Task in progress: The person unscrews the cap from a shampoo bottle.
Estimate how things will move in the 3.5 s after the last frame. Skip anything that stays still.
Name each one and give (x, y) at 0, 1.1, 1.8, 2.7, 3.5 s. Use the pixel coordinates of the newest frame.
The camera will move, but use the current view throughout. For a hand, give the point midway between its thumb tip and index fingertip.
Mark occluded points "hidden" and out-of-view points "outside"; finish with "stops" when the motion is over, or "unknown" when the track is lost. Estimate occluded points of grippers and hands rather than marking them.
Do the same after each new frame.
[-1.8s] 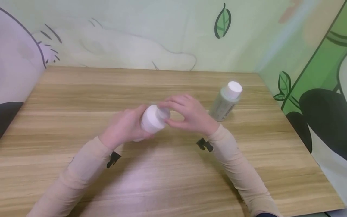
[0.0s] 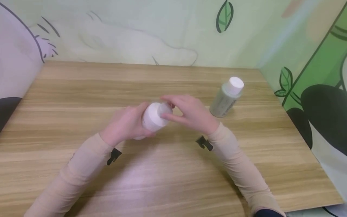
white shampoo bottle: (152, 119) (152, 119) (151, 119) (116, 98) (108, 101)
small grey bottle cap: (165, 110) (166, 109) (165, 111) (161, 106) (141, 116)
left hand: (153, 120) (153, 121) (153, 120) (122, 98) (114, 100)
right hand: (161, 108) (162, 108) (161, 112) (157, 106) (137, 115)

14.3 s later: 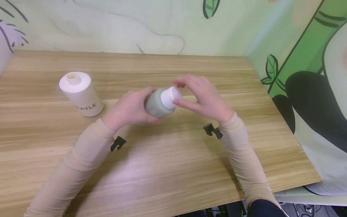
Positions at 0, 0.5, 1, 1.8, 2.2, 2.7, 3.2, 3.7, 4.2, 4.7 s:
white bottle cap: (172, 97) (172, 99) (173, 100) (173, 102) (173, 100) (174, 102) (174, 104) (174, 105) (174, 104) (177, 102)
right hand: (172, 94) (172, 99) (171, 96) (172, 104) (171, 101) (169, 102) (172, 105) (175, 103) (175, 102) (170, 102)

